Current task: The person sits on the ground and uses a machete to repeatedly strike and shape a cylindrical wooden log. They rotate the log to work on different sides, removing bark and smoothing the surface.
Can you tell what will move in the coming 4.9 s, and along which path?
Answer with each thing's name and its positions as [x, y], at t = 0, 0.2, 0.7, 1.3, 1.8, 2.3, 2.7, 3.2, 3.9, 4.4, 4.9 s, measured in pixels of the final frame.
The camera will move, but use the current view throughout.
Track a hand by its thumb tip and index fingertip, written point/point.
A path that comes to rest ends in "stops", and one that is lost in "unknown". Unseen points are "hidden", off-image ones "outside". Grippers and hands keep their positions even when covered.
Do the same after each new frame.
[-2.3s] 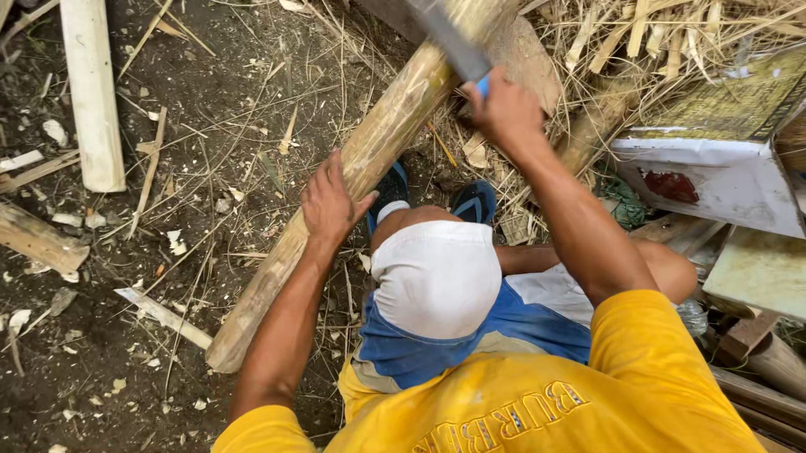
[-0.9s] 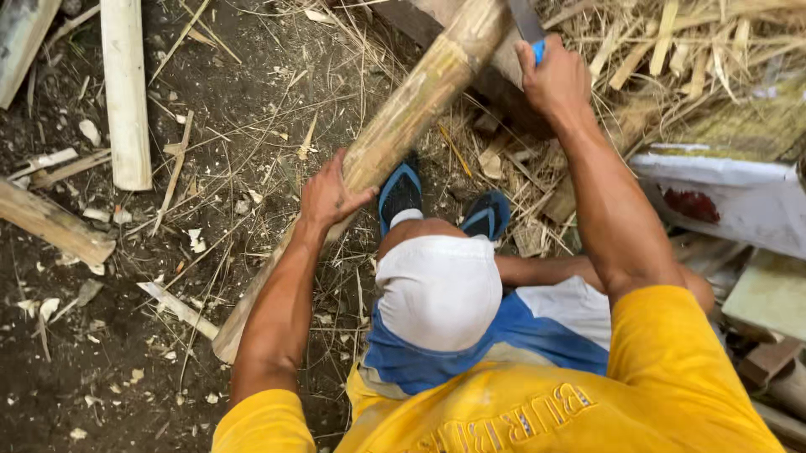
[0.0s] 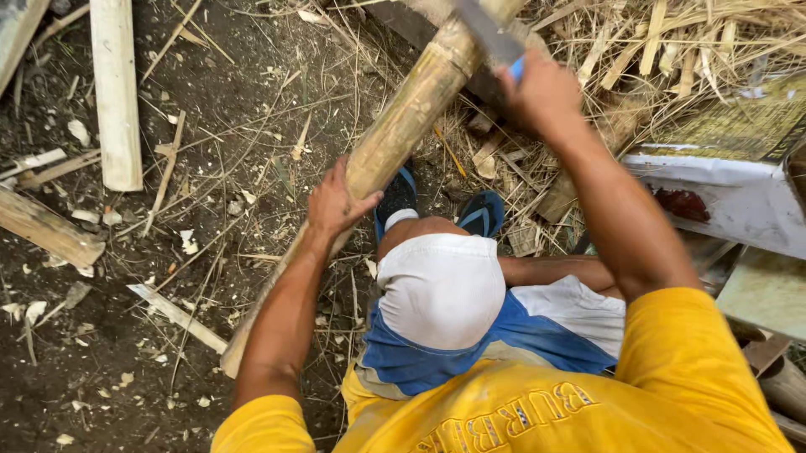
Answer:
bamboo pole: [388, 141] [391, 129] [390, 127] [375, 145] [379, 139] [391, 134] [377, 149] [370, 152] [377, 146] [374, 136] [394, 118]
machete with blue handle: [489, 35] [375, 156] [377, 153] [372, 118] [364, 135] [477, 39] [361, 134] [381, 101] [504, 26] [471, 15] [495, 37]
left hand: [382, 198]/[341, 157] [376, 193]/[338, 155] [372, 189]/[343, 156] [376, 192]/[329, 155] [374, 190]/[330, 155] [373, 203]/[334, 161] [377, 198]/[329, 164] [371, 196]/[328, 166] [369, 197]/[335, 160] [363, 197]/[332, 163] [417, 121]/[390, 46]
right hand: [500, 67]/[530, 65] [435, 157]/[455, 148] [432, 164]/[453, 156] [422, 145]/[446, 131] [424, 143]/[448, 143] [485, 80]/[514, 80] [409, 167]/[429, 148] [428, 144]/[457, 126] [494, 46]/[514, 59] [468, 51]/[493, 60] [501, 106]/[531, 98]

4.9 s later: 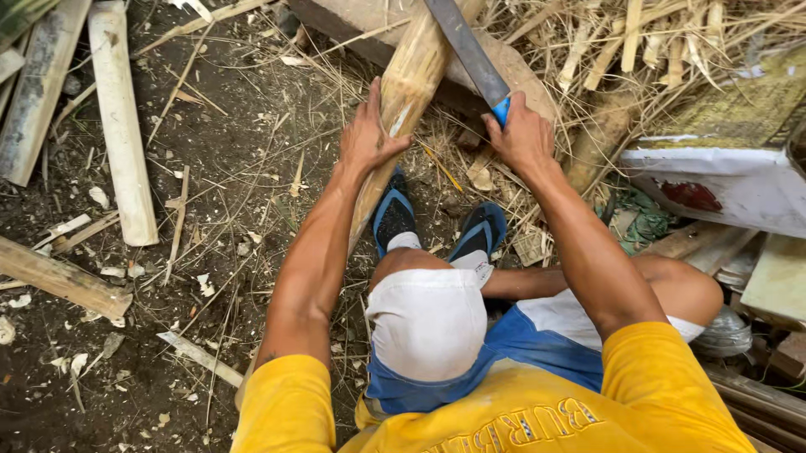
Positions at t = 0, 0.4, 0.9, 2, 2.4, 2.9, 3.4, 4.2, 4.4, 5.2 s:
bamboo pole: [384, 145] [365, 202] [367, 215] [364, 210] [361, 216] [352, 222] [345, 217] [334, 235] [336, 231] [352, 216]
machete with blue handle: [471, 57] [480, 65] [473, 78] [416, 102] [518, 45] [478, 77] [444, 70] [508, 56] [500, 40] [481, 55]
left hand: [407, 145]/[372, 78] [393, 189]/[354, 132] [388, 230]/[361, 166] [394, 211]/[364, 163] [395, 216]/[365, 165] [399, 211]/[352, 167] [389, 206]/[345, 166] [380, 206]/[351, 171] [381, 207]/[356, 172] [397, 210]/[356, 160]
right hand: [486, 121]/[515, 110] [501, 132]/[526, 118] [501, 139]/[521, 127] [479, 143]/[484, 127] [556, 81]/[561, 73] [507, 120]/[516, 105] [493, 110]/[492, 98] [533, 80]/[536, 68] [534, 83]/[535, 72] [518, 108]/[522, 85]

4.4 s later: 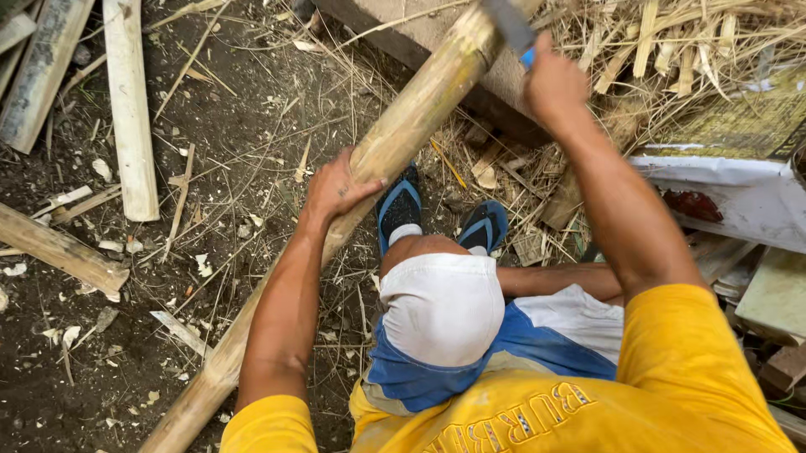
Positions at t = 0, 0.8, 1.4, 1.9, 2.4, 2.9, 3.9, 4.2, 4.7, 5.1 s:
bamboo pole: [336, 210] [353, 197] [355, 197] [355, 196] [353, 193] [359, 193] [347, 201] stops
machete with blue handle: [510, 23] [491, 37] [449, 60] [465, 53] [482, 41] [433, 73] [559, 30] [401, 132] [397, 127] [444, 58]
left hand: [384, 187]/[358, 152] [399, 192]/[359, 140] [401, 187]/[358, 145] [396, 185]/[362, 144] [392, 181]/[365, 150] [393, 182]/[372, 154] [403, 186]/[363, 140] [402, 183]/[360, 145] [394, 178]/[366, 141] [394, 182]/[366, 146]
right hand: [542, 68]/[543, 58] [525, 93]/[530, 71] [503, 99]/[502, 93] [513, 100]/[511, 95] [517, 77]/[522, 67] [504, 112]/[503, 109] [562, 60]/[578, 30] [484, 144]/[484, 141] [480, 138]/[480, 134] [509, 101]/[505, 98]

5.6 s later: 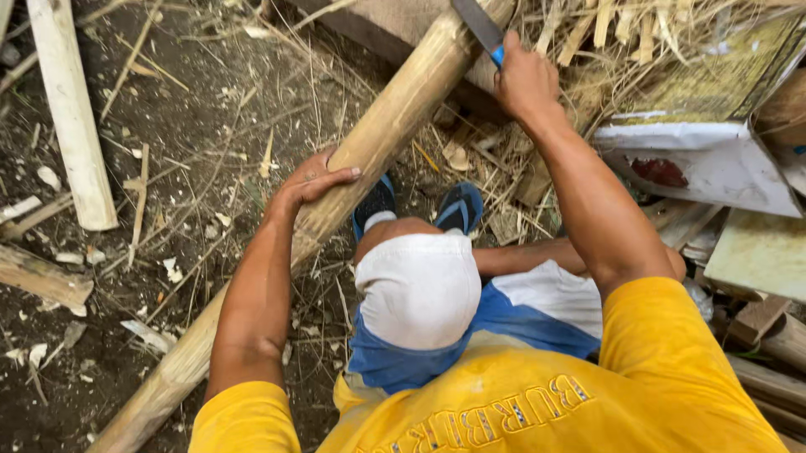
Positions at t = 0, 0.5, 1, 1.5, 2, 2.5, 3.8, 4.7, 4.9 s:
bamboo pole: [321, 208] [322, 203] [317, 200] [320, 200] [326, 201] [325, 197] [312, 203] [321, 187] [319, 185]
machete with blue handle: [479, 25] [486, 37] [479, 40] [507, 12] [502, 12] [383, 68] [535, 24] [431, 39] [372, 94]
left hand: [362, 176]/[347, 150] [383, 183]/[339, 131] [375, 180]/[334, 129] [371, 175]/[338, 128] [365, 182]/[341, 142] [373, 191]/[329, 141] [358, 180]/[330, 138] [373, 168]/[326, 127] [368, 163]/[329, 131]
right hand: [510, 64]/[512, 49] [525, 63]/[526, 50] [510, 65]/[508, 59] [517, 62]/[519, 47] [518, 60]/[518, 51] [464, 116]/[460, 99] [530, 39]/[529, 47] [479, 88]/[477, 79] [468, 104]/[466, 96]

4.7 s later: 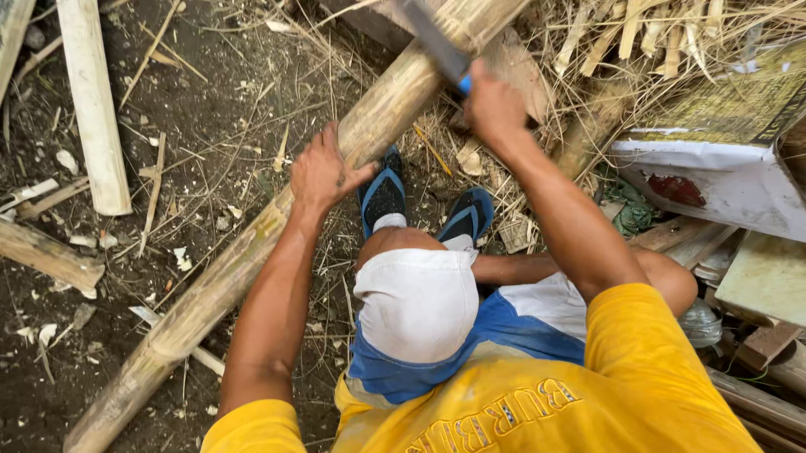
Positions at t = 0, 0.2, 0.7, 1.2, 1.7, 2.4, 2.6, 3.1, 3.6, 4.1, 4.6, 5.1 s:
bamboo pole: [321, 186] [320, 184] [317, 176] [308, 188] [311, 191] [125, 220] outside [67, 191] [322, 175] [341, 182] [317, 208] [295, 239]
machete with blue handle: [437, 45] [377, 96] [416, 55] [440, 41] [401, 43] [374, 38] [348, 76] [371, 89] [441, 115] [538, 112] [507, 62] [526, 62]
left hand: [374, 169]/[329, 126] [370, 165]/[332, 131] [368, 165]/[332, 129] [371, 201]/[365, 186] [322, 177]/[331, 164] [157, 212]/[163, 198] outside [55, 151]/outside [358, 182]/[309, 113] [371, 193]/[324, 117] [348, 206]/[340, 147] [377, 216]/[351, 148]
right hand: [483, 95]/[480, 87] [470, 110]/[469, 102] [490, 84]/[485, 76] [502, 95]/[506, 89] [483, 88]/[485, 77] [457, 120]/[458, 93] [437, 154]/[445, 136] [450, 157]/[458, 131] [464, 166]/[471, 155] [512, 138]/[522, 136] [513, 133]/[541, 101] [533, 118]/[546, 94]

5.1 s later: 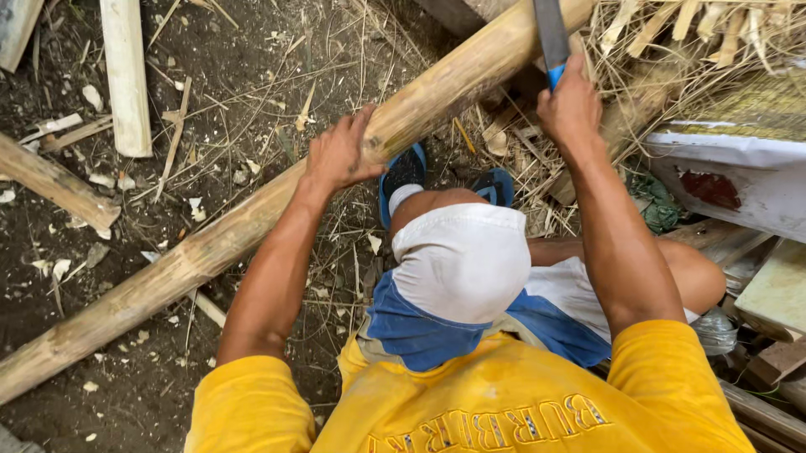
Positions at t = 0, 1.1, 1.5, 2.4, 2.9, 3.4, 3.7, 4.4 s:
bamboo pole: [302, 191] [330, 170] [341, 155] [349, 144] [338, 153] [343, 148] stops
machete with blue handle: [552, 31] [642, 18] outside [573, 21] [567, 31] outside outside [556, 18]
left hand: [385, 178]/[366, 105] [448, 134]/[424, 67] [476, 104]/[455, 29] [470, 103]/[446, 30] [472, 106]/[442, 39] [471, 103]/[443, 36] [471, 103]/[445, 34] [468, 97]/[441, 36]
right hand: [552, 91]/[568, 67] [628, 44]/[635, 44] [572, 16]/[586, 9] [575, 74]/[588, 65] [567, 87]/[573, 80] [557, 21]/[568, 16] [556, 22]/[565, 18] [554, 77]/[564, 73]

